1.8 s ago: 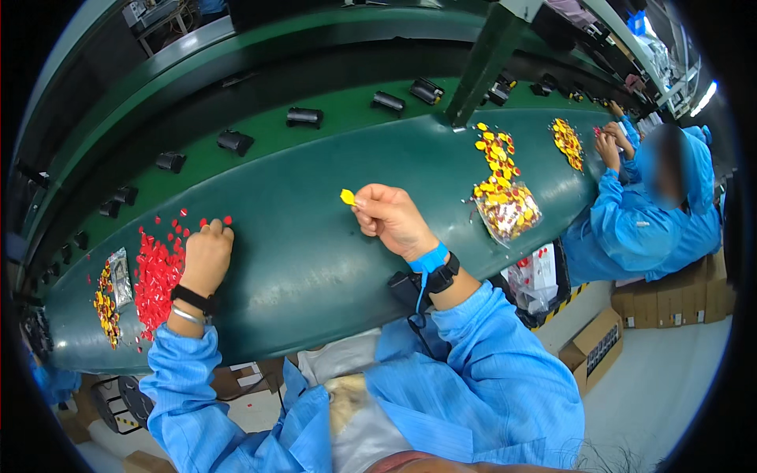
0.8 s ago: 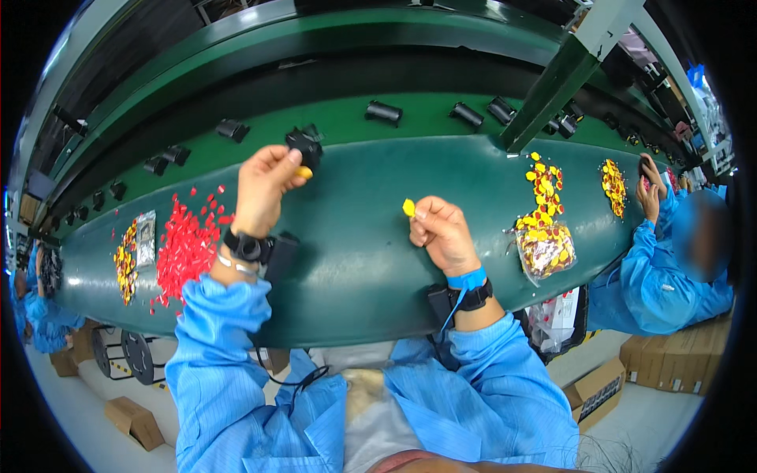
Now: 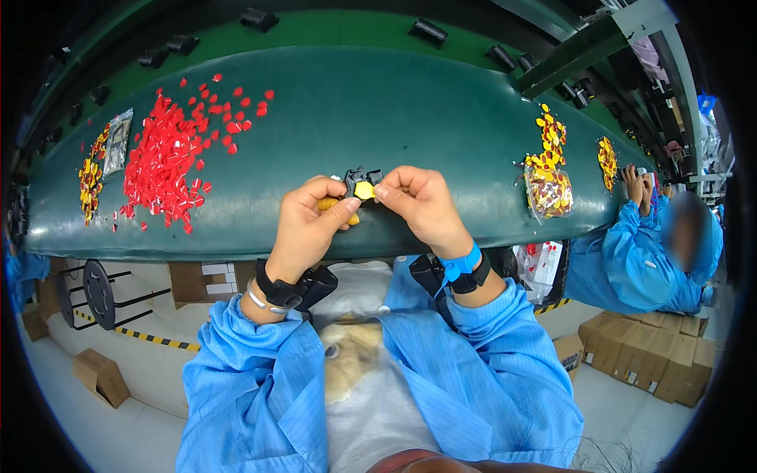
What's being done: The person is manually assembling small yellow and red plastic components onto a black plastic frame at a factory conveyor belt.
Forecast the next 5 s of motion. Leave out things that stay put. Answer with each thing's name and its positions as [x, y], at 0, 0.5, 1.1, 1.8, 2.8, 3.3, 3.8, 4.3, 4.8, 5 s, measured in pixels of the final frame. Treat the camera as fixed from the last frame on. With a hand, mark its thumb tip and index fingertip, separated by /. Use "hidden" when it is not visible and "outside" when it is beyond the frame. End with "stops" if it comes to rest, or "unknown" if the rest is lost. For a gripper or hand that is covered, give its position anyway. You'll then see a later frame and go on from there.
black plastic frame: [358, 182] [352, 185] [344, 177] [383, 1] outside stops
yellow disc component with wire: [364, 190] [354, 191] [350, 182] [400, 9] [424, 8] stops
yellow disc component with wire: hidden hidden hidden hidden hidden [420, 118] [377, 133] [375, 141] [367, 158] [365, 173]
left hand: [354, 202]/[351, 195] [354, 205]/[349, 200] [356, 213]/[347, 209] [348, 33]/[347, 25] [346, 95]/[351, 83] [397, 130]/[397, 115] [371, 124]/[375, 120] [350, 143]/[353, 129] [366, 168]/[371, 162] [366, 180]/[370, 172]
right hand: [377, 188]/[380, 196] [371, 195]/[379, 203] [360, 200]/[367, 194] [527, 139]/[535, 127] [507, 106]/[508, 105] [447, 122]/[446, 133] [440, 136]/[446, 134] [396, 135]/[395, 130] [382, 162]/[378, 179] [384, 170]/[378, 189]

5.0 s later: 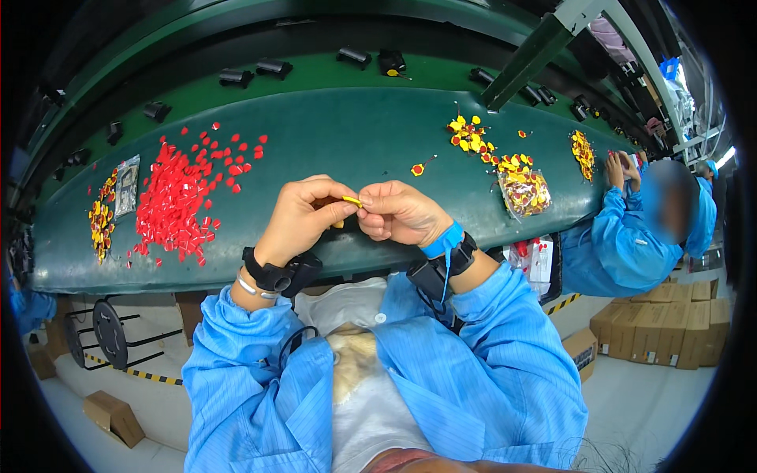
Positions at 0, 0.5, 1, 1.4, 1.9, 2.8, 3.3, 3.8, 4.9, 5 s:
black plastic frame: [235, 78] [235, 78] [235, 78] [235, 78] [286, 46] [316, 204] [318, 219] [322, 215] [323, 219] [334, 172]
yellow disc component with wire: [351, 200] [350, 195] [367, 159] [395, 139] [375, 155] [378, 180] [334, 222] [333, 220] [330, 227] [344, 189]
left hand: [353, 205]/[356, 198] [345, 206]/[344, 202] [240, 152]/[241, 146] [226, 133]/[225, 127] [272, 66]/[269, 74] [314, 211]/[312, 217] [326, 234]/[325, 231] [328, 230]/[324, 230] [302, 222]/[304, 217] [260, 198]/[263, 192]
right hand: [367, 195]/[364, 212] [364, 196]/[364, 206] [381, 162]/[381, 172] [408, 136]/[403, 145] [391, 148]/[390, 156] [389, 180]/[387, 188] [340, 220]/[346, 228] [339, 219]/[347, 227] [336, 217]/[340, 214] [348, 182]/[351, 174]

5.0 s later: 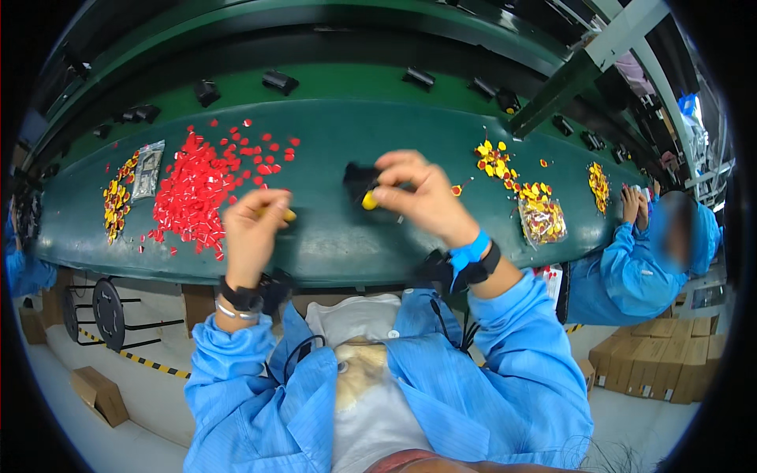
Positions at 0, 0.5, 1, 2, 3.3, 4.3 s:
black plastic frame: [361, 183] [358, 65] [463, 102] stops
yellow disc component with wire: [369, 201] [357, 73] [456, 107] stops
yellow disc component with wire: [455, 190] hidden hidden [420, 201] [398, 260] [409, 175]
red backing film: hidden hidden hidden [418, 201] [350, 203] hidden
left hand: [285, 202]/[288, 196] [229, 163]/[228, 157] [212, 135]/[215, 134] [393, 225]/[392, 212] [339, 204]/[339, 203] [211, 149]/[217, 144]
right hand: [376, 195]/[379, 187] [378, 79]/[384, 76] [400, 107]/[408, 91] [424, 211]/[426, 209] [402, 250]/[404, 256] [416, 178]/[414, 182]

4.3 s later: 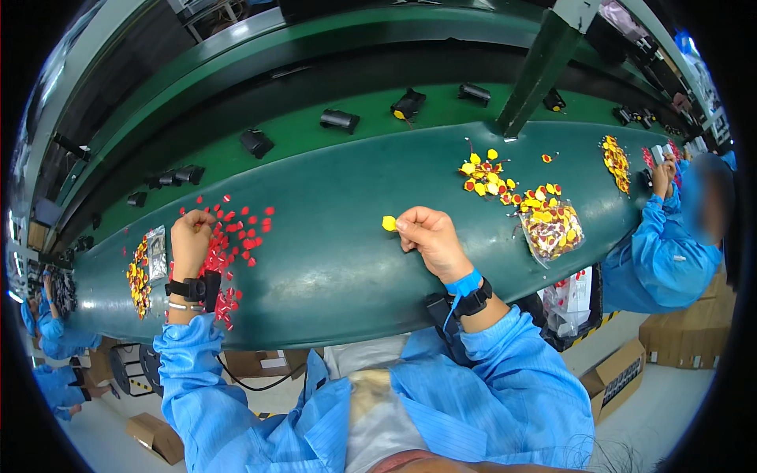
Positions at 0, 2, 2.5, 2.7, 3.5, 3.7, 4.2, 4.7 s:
black plastic frame: [189, 174] [348, 287] [345, 286] [342, 286] [340, 288] [327, 266] [279, 123] [295, 122]
yellow disc component with wire: [389, 223] [344, 302] [340, 299] [337, 298] [335, 298] [323, 273] [283, 124] [305, 126]
left hand: [207, 225]/[211, 218] [357, 300]/[355, 293] [356, 297]/[354, 295] [356, 296]/[351, 298] [354, 296]/[347, 297] [327, 266]/[323, 264] [279, 128]/[275, 113] [308, 191]/[310, 170]
right hand: [399, 223]/[399, 226] [370, 287]/[372, 294] [365, 286]/[374, 294] [365, 285]/[375, 293] [353, 284]/[362, 284] [370, 267]/[370, 239] [474, 177]/[470, 170] [479, 167]/[476, 163]

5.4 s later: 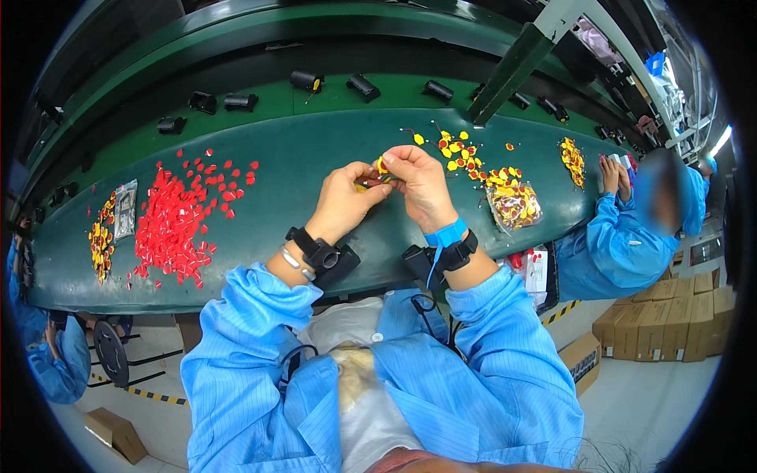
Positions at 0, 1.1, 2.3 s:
left hand: [384, 186]/[378, 180] [343, 189]/[344, 181] [376, 193]/[375, 165]
right hand: [390, 156]/[389, 155] [387, 178]/[389, 173] [408, 171]/[403, 169]

